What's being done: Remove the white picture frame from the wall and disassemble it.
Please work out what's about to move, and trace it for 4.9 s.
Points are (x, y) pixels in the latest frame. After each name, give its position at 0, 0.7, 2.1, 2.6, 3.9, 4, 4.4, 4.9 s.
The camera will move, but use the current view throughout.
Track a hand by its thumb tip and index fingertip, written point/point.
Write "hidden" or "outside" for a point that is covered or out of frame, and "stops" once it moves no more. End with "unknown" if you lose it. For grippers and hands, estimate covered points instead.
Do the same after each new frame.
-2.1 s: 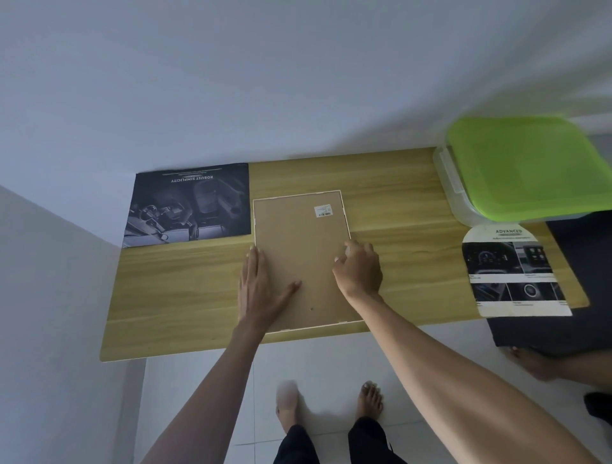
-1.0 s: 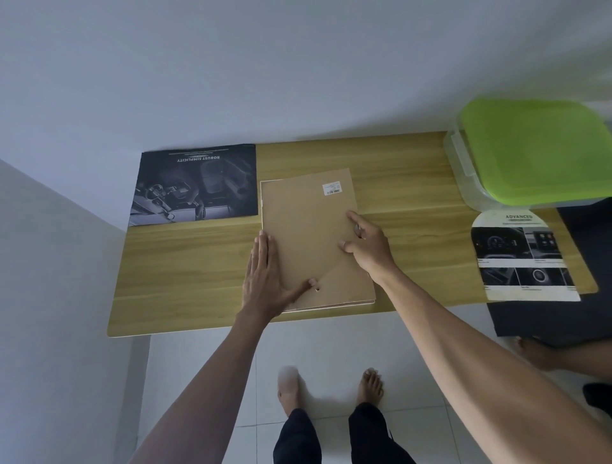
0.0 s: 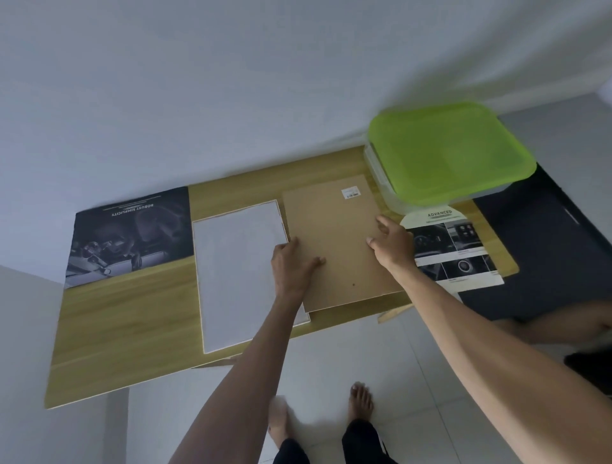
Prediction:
white paper sheet: (244, 274) (244, 274) (245, 267) (240, 247) (262, 252) (264, 244) (319, 255) (419, 261)
left hand: (325, 258)/(299, 242) (318, 255)/(301, 245) (242, 291)/(213, 276) (215, 258)/(197, 251) (168, 270)/(184, 243) (174, 268)/(184, 240) (246, 260)/(246, 235) (372, 261)/(365, 240)
right hand: (367, 239)/(376, 216) (367, 240)/(376, 222) (269, 266)/(264, 251) (258, 247)/(258, 218) (309, 216)/(300, 189) (313, 214)/(308, 184) (368, 242)/(372, 211) (484, 249)/(480, 225)

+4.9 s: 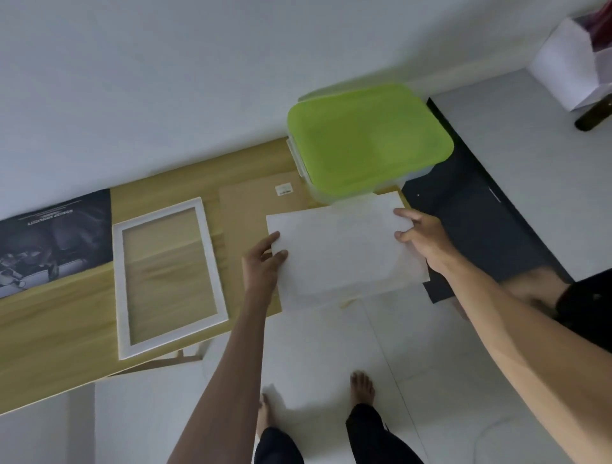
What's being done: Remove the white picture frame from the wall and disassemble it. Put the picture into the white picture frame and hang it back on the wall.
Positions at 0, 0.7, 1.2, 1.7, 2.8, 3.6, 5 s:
white paper sheet: (346, 251) (378, 239) (378, 238) (395, 234) stops
dark double-sided car picture: (55, 244) (55, 244) (55, 244) (55, 244) (68, 243) (57, 242) (101, 252)
left hand: (286, 256)/(279, 235) (332, 242)/(322, 224) (329, 241)/(319, 233) (237, 245)/(225, 237) outside outside (34, 258)/(36, 231)
right hand: (396, 236)/(394, 212) (429, 220)/(424, 198) (429, 214)/(428, 198) (359, 214)/(354, 203) (80, 255)/(91, 232) (70, 252)/(71, 232) (109, 211)/(103, 188)

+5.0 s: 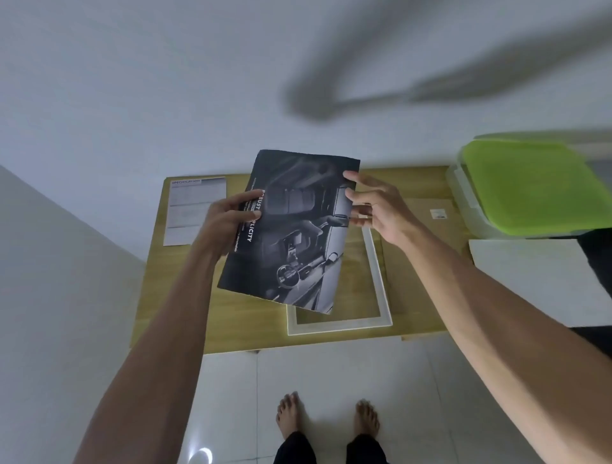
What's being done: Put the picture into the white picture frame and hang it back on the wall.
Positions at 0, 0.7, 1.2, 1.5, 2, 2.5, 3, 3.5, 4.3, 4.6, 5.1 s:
large brown backing board: (430, 244) (430, 244) (430, 244) (430, 244) (430, 244) (430, 244) (423, 256) (424, 256) (374, 237) (340, 261) (328, 266)
dark double-sided car picture: (292, 230) (335, 278) (338, 268) (338, 264) (339, 261) (348, 260) (343, 227) stops
left hand: (258, 221)/(261, 197) (305, 278)/(290, 254) (303, 269)/(290, 245) (304, 265)/(288, 241) (302, 261)/(286, 238) (308, 253)/(294, 237) (417, 261)/(393, 238) (415, 254)/(401, 240) (346, 246)/(339, 219) (308, 266)/(295, 242) (295, 270)/(282, 250)
right hand: (346, 197)/(344, 176) (373, 264)/(371, 244) (367, 258)/(368, 237) (370, 255)/(369, 234) (368, 253)/(369, 230) (381, 252)/(383, 232) (460, 266)/(463, 246) (458, 263)/(464, 239) (409, 244)/(416, 215) (371, 262)/(378, 234) (356, 268)/(365, 241)

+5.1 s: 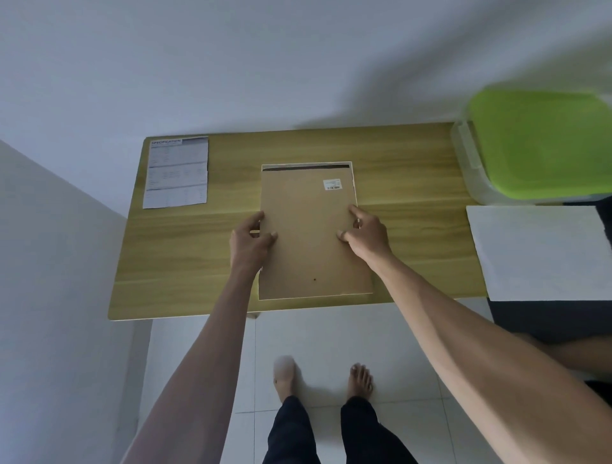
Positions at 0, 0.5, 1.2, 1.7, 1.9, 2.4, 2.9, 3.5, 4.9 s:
large brown backing board: (312, 231) (310, 226) (310, 223) (312, 223) (311, 224) (315, 214) (323, 156) hidden hidden
large white picture frame: (311, 226) (311, 226) (310, 223) (312, 224) (312, 225) (316, 215) (330, 149) (308, 131) outside
dark double-sided car picture: (306, 166) hidden hidden hidden hidden hidden hidden hidden outside
left hand: (274, 234)/(262, 213) (276, 227)/(262, 207) (283, 242)/(263, 210) (291, 263)/(266, 211) (292, 262)/(264, 211) (297, 251)/(271, 217) (318, 182)/(275, 151) (317, 133)/(290, 79) outside
right hand: (340, 233)/(352, 205) (343, 228)/(346, 201) (340, 246)/(350, 204) (342, 263)/(352, 212) (341, 262)/(353, 212) (357, 229)/(355, 199) (349, 169)/(340, 121) (306, 162)/(333, 69) outside

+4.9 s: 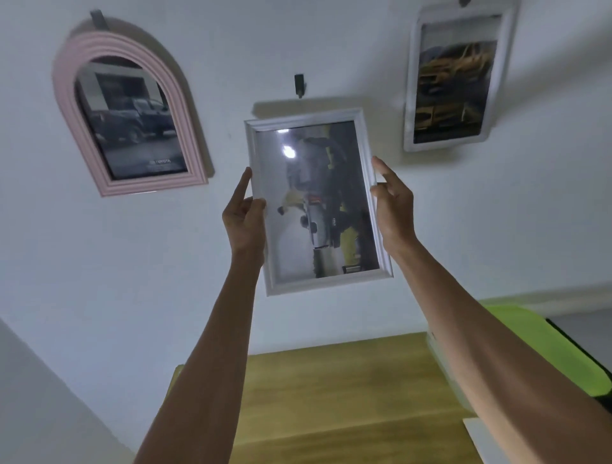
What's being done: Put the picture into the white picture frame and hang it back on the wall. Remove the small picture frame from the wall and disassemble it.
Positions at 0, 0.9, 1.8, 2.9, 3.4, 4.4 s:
large white picture frame: (318, 201) (309, 176) (305, 167) (302, 170) stops
dark double-sided car picture: (318, 201) (309, 176) (305, 167) (302, 170) stops
small white picture frame: (456, 78) (456, 78) (456, 78) (456, 78) (453, 80) (373, 328)
left hand: (260, 206)/(249, 172) (260, 184)/(247, 156) (269, 190)/(247, 160) (409, 121)/(394, 86) (419, 118)/(420, 67) (341, 352)/(341, 311)
right hand: (372, 187)/(369, 161) (366, 168)/(368, 144) (355, 171)/(363, 147) (480, 120)/(493, 89) (496, 98)/(505, 63) (413, 337)/(402, 304)

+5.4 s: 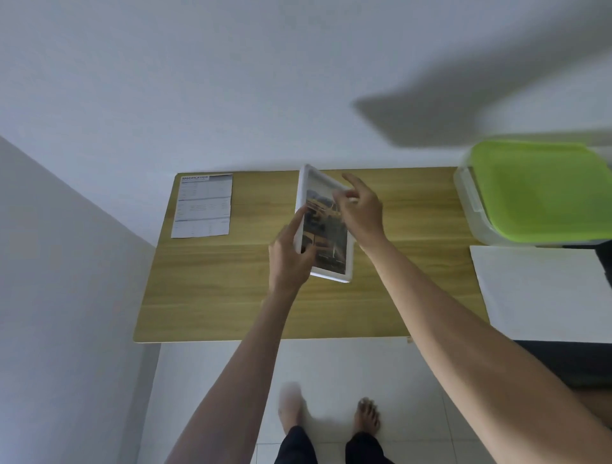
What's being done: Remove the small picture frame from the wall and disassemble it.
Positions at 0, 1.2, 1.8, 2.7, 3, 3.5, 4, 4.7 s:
small white picture frame: (324, 225) (335, 224) (324, 268) (325, 265) stops
small taped brown backing board: hidden (335, 224) (324, 268) (325, 264) (325, 263) (323, 258) (327, 257) (410, 267)
left hand: (309, 248)/(305, 207) (308, 227)/(299, 201) (302, 266)/(291, 245) (334, 290)/(296, 246) (335, 290)/(295, 245) (334, 283)/(291, 242) (327, 273)/(297, 239) (394, 272)/(379, 243)
right hand: (336, 190)/(342, 174) (368, 211)/(371, 176) (348, 264)/(354, 236) (346, 244)/(350, 223) (337, 236)/(346, 225) (346, 246)/(347, 229) (352, 257)/(348, 239) (444, 267)/(444, 243)

